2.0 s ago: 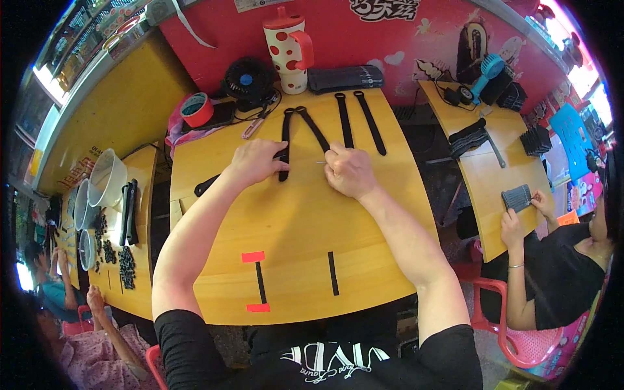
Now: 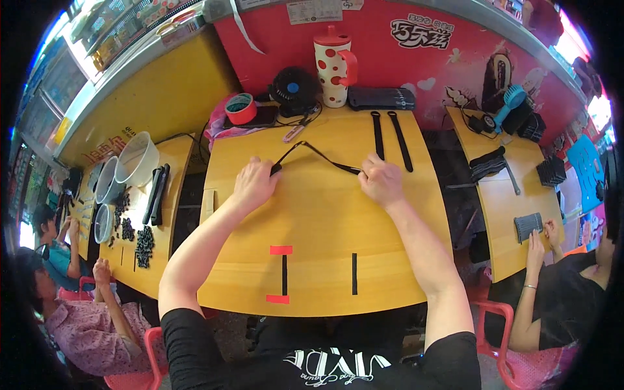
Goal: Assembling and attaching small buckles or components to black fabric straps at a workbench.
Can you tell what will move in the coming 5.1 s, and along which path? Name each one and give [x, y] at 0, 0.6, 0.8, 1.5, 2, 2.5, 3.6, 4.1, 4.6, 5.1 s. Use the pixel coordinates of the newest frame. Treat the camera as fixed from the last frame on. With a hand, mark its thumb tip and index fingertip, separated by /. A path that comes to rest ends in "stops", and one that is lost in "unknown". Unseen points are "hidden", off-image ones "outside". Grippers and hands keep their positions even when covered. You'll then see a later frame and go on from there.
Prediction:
black strap with buckle: [287, 154] [274, 175] [279, 171] [298, 158] [316, 164] [333, 149] [340, 147] stops
black strap with buckle: [333, 163] [325, 168] [326, 164] [352, 147] [352, 143] [367, 139] [367, 147] stops
stack of black straps with logo: [273, 171] [261, 187] [234, 190] [279, 138] [277, 167] [302, 151] [261, 287] [290, 332] [300, 336] [303, 337]
thin metal pick tool: hidden hidden hidden hidden [352, 174] [357, 166] [375, 155] [350, 223] [312, 310] [317, 311]
left hand: [279, 177]/[271, 170] [287, 177]/[278, 170] [251, 175]/[251, 167] [306, 112]/[297, 114] [321, 170]/[323, 156] [342, 147]/[340, 133] [293, 272]/[308, 259] [291, 304]/[306, 302] [300, 308]/[320, 304] [303, 308]/[322, 305]
right hand: [365, 172]/[368, 173] [362, 170]/[365, 173] [358, 170]/[360, 173] [371, 171]/[371, 168] [361, 175]/[362, 176] [362, 169]/[364, 166] [378, 157]/[381, 151] [344, 265]/[336, 261] [320, 321]/[314, 313] [325, 323]/[320, 315]

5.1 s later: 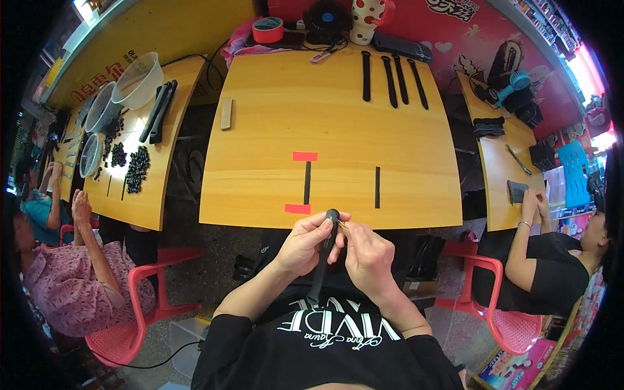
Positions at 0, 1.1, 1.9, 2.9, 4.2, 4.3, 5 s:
stack of black straps with logo: [325, 253] [325, 240] [325, 253] [338, 251] [337, 257] [337, 257] [344, 253]
thin metal pick tool: [341, 223] [343, 229] hidden hidden [368, 235] [367, 235] hidden
left hand: [328, 219]/[348, 217] [331, 227]/[341, 233] [329, 256]/[322, 261] [340, 247]/[345, 245] [346, 242]/[360, 248] stops
right hand: [348, 238]/[346, 227] [354, 239]/[349, 229] [352, 249]/[327, 235] [351, 247]/[355, 246] [358, 250]/[374, 230] [355, 254]/[371, 234] [352, 249]/[374, 248]

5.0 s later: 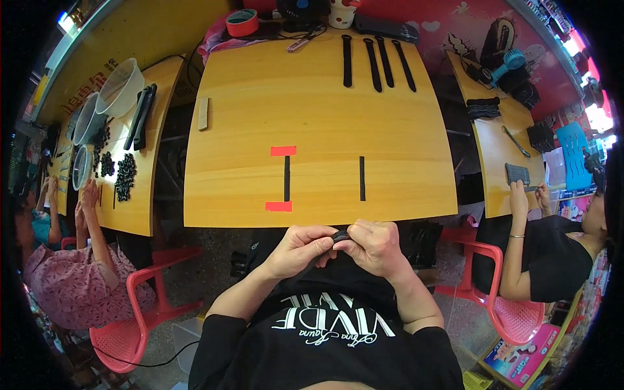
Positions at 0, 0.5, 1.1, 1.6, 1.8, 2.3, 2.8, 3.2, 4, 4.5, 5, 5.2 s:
black strap with buckle: hidden hidden hidden hidden hidden hidden hidden hidden [262, 322] [304, 207] [297, 58] [306, 78]
stack of black straps with logo: [327, 249] [317, 265] [313, 268] [302, 271] [298, 275] [295, 275] [294, 277] [294, 276] [216, 210] [201, 214] [213, 222] [210, 221]
left hand: [329, 240]/[341, 241] [326, 234]/[334, 249] [326, 233]/[332, 253] [307, 239]/[327, 241] [309, 239]/[325, 245] [301, 235]/[315, 250] [303, 244]/[314, 252] [302, 245]/[311, 255] [175, 159]/[190, 161] [177, 162]/[193, 164] [197, 179]/[212, 181] [197, 180]/[212, 184]
right hand: [335, 245]/[358, 242] [337, 244]/[356, 248] [332, 249]/[356, 246] [319, 258]/[344, 255] [316, 254]/[335, 250] [312, 261]/[328, 259] [306, 267]/[329, 254] [303, 269]/[323, 258] [302, 339]/[326, 335] [376, 205]/[398, 210] [314, 57]/[334, 60] [310, 109]/[326, 105]

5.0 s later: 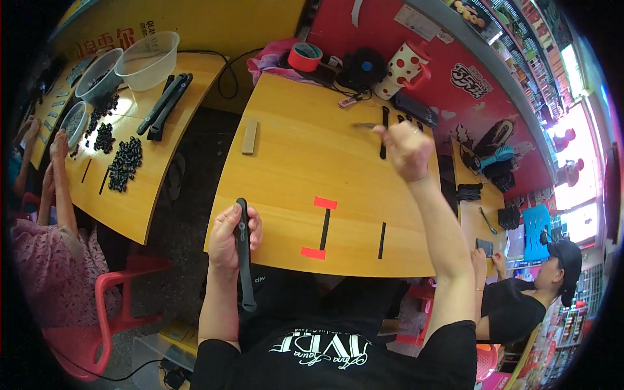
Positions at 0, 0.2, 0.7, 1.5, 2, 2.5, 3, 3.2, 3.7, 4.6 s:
black strap with buckle: [368, 126] [359, 142] [364, 131] stops
stack of black straps with logo: [244, 255] [243, 254] [243, 252] [322, 285] [348, 292] [348, 288] [346, 288] [348, 282] [356, 285] [359, 288]
thin metal pick tool: hidden [350, 167] [354, 155] [376, 241] [373, 265] [368, 263] [367, 265] [371, 269] hidden hidden
left hand: [233, 205]/[252, 213] [233, 207]/[252, 216] [232, 206]/[251, 214] [322, 249]/[339, 255] [359, 260]/[368, 266] [358, 259]/[366, 263] [357, 260]/[364, 266] [358, 265]/[364, 269] [353, 288]/[349, 293] [360, 289]/[354, 293]
right hand: [379, 129]/[396, 140] [349, 168]/[364, 170] [354, 158]/[361, 159] [379, 247]/[373, 240] [378, 271]/[380, 268] [372, 275]/[375, 267] [371, 275]/[374, 268] [375, 272]/[377, 265] [378, 284]/[370, 272] [376, 289]/[379, 285]

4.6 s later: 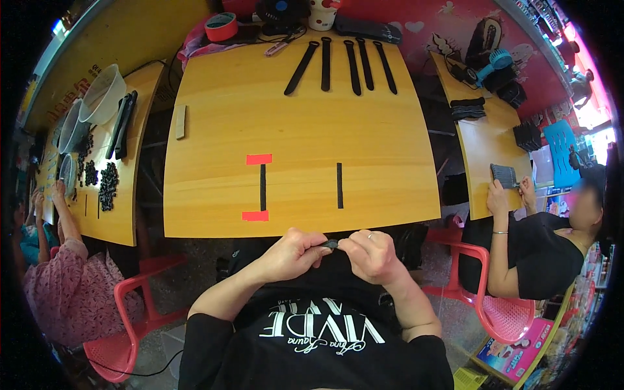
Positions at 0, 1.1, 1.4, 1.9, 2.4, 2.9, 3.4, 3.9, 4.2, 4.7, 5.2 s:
stack of black straps with logo: [326, 248] [328, 249] [329, 248] [333, 245] [311, 265] [307, 273] [306, 277] [304, 276] [300, 277] [289, 271] [297, 284]
left hand: [327, 249]/[323, 255] [335, 248]/[337, 253] [333, 242]/[339, 244] [333, 244]/[334, 245] [319, 224]/[332, 232] [310, 227]/[322, 237] [303, 230]/[314, 239] [304, 233]/[317, 241] [301, 234]/[308, 249] [274, 209]/[286, 218] [303, 251]/[313, 264]
right hand: [350, 247]/[347, 242] [344, 245]/[357, 230] [337, 247]/[351, 238] [339, 245]/[354, 246] [329, 236]/[344, 235] [325, 242]/[345, 238] [317, 253]/[336, 246] [315, 256]/[331, 245] [310, 257]/[324, 246] [304, 295]/[326, 286] [312, 292]/[329, 282]

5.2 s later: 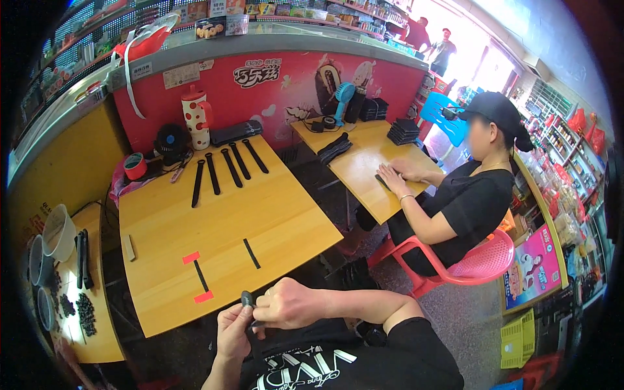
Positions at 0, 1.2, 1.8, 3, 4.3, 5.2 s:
black strap with buckle: hidden [140, 176] [137, 215] [141, 211] stops
stack of black straps with logo: [251, 330] [172, 319] [172, 315] [254, 305] [250, 302] [259, 306]
thin metal pick tool: hidden hidden hidden [258, 277] [258, 288] [264, 295]
left hand: [245, 306]/[257, 313] [154, 295]/[166, 295] [163, 297]/[174, 295] [243, 278]/[259, 273] [251, 291]/[261, 296] [266, 310]/[270, 317]
right hand: [262, 329]/[270, 316] [155, 158]/[161, 158] [161, 228]/[157, 221] [268, 279]/[264, 275] [272, 287]/[261, 276] [274, 294]/[248, 288]

